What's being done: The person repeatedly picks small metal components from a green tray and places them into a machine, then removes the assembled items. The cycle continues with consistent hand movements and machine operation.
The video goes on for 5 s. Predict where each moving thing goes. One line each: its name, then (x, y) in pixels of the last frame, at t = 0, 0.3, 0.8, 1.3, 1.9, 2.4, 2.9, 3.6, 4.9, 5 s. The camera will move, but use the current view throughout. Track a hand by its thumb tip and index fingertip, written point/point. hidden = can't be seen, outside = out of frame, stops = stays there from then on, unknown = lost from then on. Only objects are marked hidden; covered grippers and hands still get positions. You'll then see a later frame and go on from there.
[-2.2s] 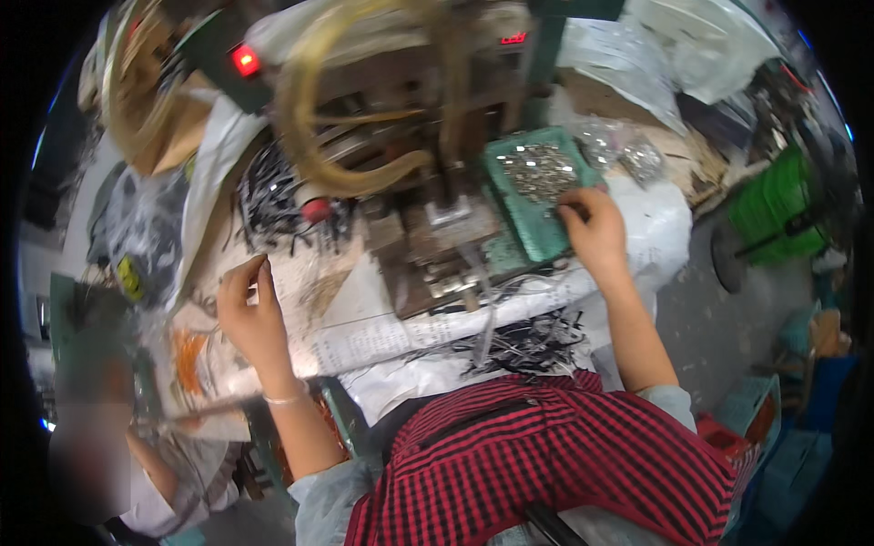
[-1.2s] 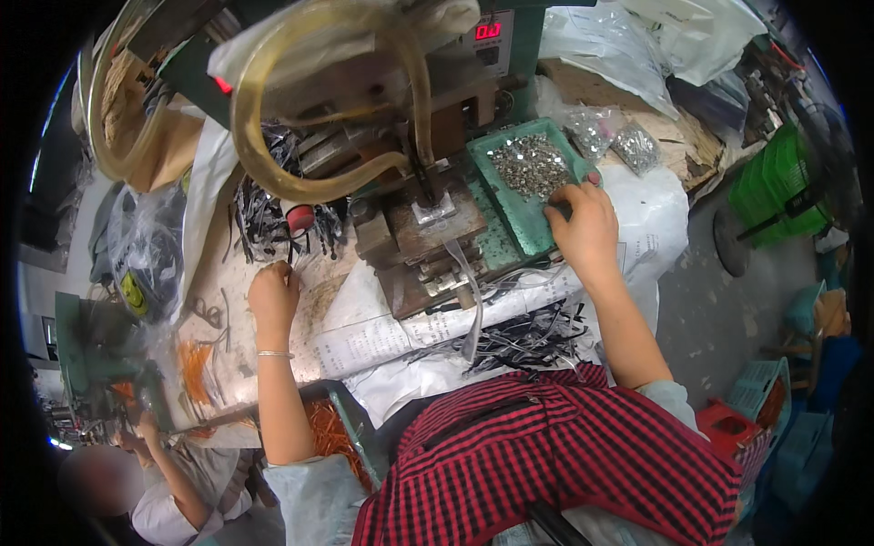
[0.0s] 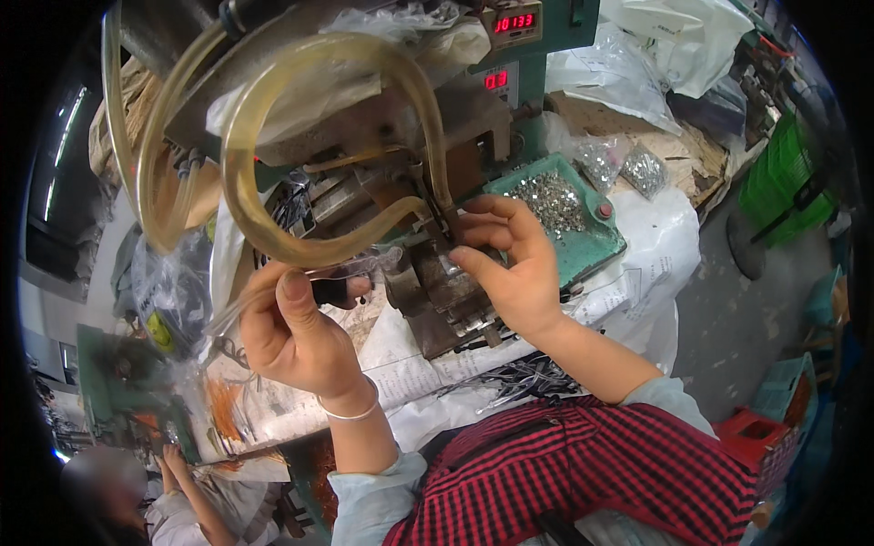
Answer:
gray zipper pull strap: (298, 280) (303, 280) (422, 319) (503, 341) (505, 334) (505, 334) (505, 334) hidden hidden hidden
gray zipper pull strap: hidden hidden hidden hidden hidden (288, 301) (296, 314) (493, 338) (535, 299) (535, 299)
pile of black and gray straps: (294, 207) (294, 207) (294, 207) (294, 207) (294, 207) (294, 207) (294, 207) (294, 207) (306, 259) (308, 252)
small dark-handled metal tool: (335, 291) (338, 284) hidden hidden hidden (301, 321) (331, 320) hidden hidden hidden
left hand: (285, 274)/(295, 254) (293, 264)/(301, 244) (471, 319)/(471, 310) (495, 309)/(501, 303) (292, 352)/(284, 339) (310, 310)/(309, 308) (308, 310)/(318, 306) (490, 308)/(491, 304) (310, 265)/(305, 254) (322, 271)/(318, 260)
right hand: (455, 255)/(470, 203) (455, 251)/(476, 196) (517, 253)/(499, 207) (578, 239)/(577, 229) (579, 222)/(572, 215) (557, 247)/(564, 239) (515, 227)/(510, 213) (540, 212)/(548, 165) (617, 247)/(616, 237) (612, 247)/(611, 237)

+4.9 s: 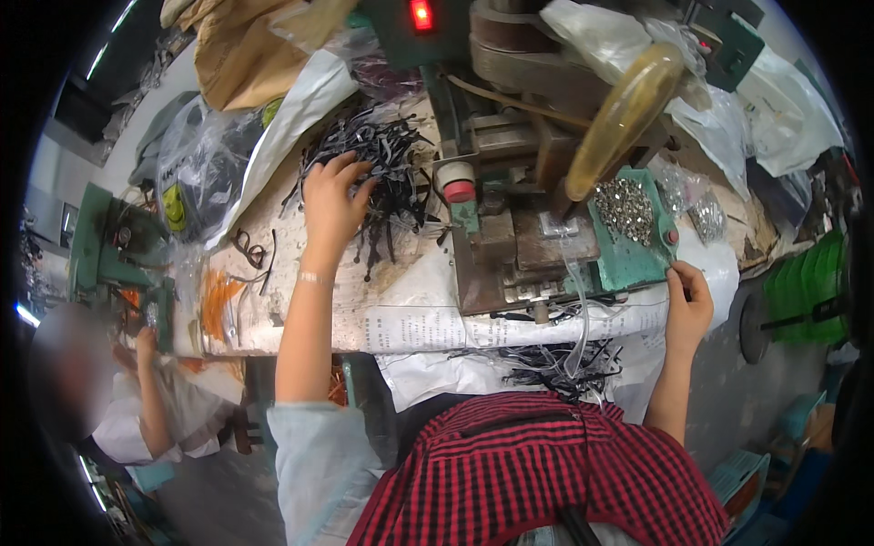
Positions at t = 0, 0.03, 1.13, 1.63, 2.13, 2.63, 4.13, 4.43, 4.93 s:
gray zipper pull strap: hidden hidden (310, 236) (378, 196) (557, 343) (558, 334) (565, 306) (565, 306) hidden
gray zipper pull strap: hidden hidden hidden hidden hidden hidden hidden (371, 233) (580, 324)
small dark-handled metal tool: hidden hidden (465, 269) (494, 213) (562, 338) (576, 327) (446, 218) stops
left hand: (370, 179)/(368, 166) (381, 189)/(381, 176) (339, 240)/(367, 215) (429, 163)/(441, 142) (572, 254)/(590, 303) (564, 241)/(586, 272) (388, 208)/(394, 194) (396, 230)/(399, 229) (579, 288)/(591, 282)
right hand: (671, 275)/(672, 266) (668, 273)/(669, 264) (549, 225)/(580, 172) (560, 219)/(596, 164) (625, 231)/(615, 202) (655, 231)/(657, 213) (606, 226)/(604, 209) (574, 215)/(590, 181) (635, 209)/(649, 165)

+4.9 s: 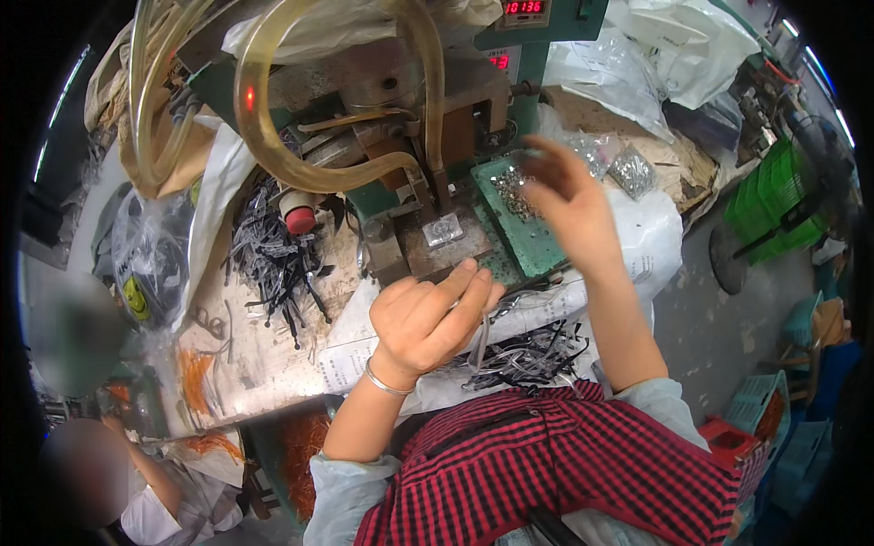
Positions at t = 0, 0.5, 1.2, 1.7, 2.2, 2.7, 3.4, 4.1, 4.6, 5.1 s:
gray zipper pull strap: (483, 321) (481, 312) (479, 301) (479, 301) hidden hidden hidden hidden hidden hidden
black zipper pull strap: hidden hidden hidden (310, 257) (256, 261) (480, 302) (479, 293) (479, 293) (479, 293) hidden
black zipper pull strap: hidden hidden hidden hidden hidden hidden hidden (318, 278) (294, 291) (479, 300)
left hand: (486, 285)/(488, 277) (477, 311)/(477, 293) (345, 263)/(338, 266) (310, 254)/(315, 255) (298, 233)/(297, 224) (477, 284)/(482, 278) (336, 263)/(331, 257) (317, 276)/(315, 281) (325, 277)/(317, 258) (480, 294)/(482, 285)
right hand: (529, 192)/(535, 144) (542, 235)/(546, 228) (575, 225)/(573, 215) (477, 205)/(475, 190) (449, 241)/(462, 178) (573, 212)/(565, 193) (572, 220)/(568, 209) (562, 241)/(559, 229) (455, 220)/(472, 172) (540, 230)/(527, 209)

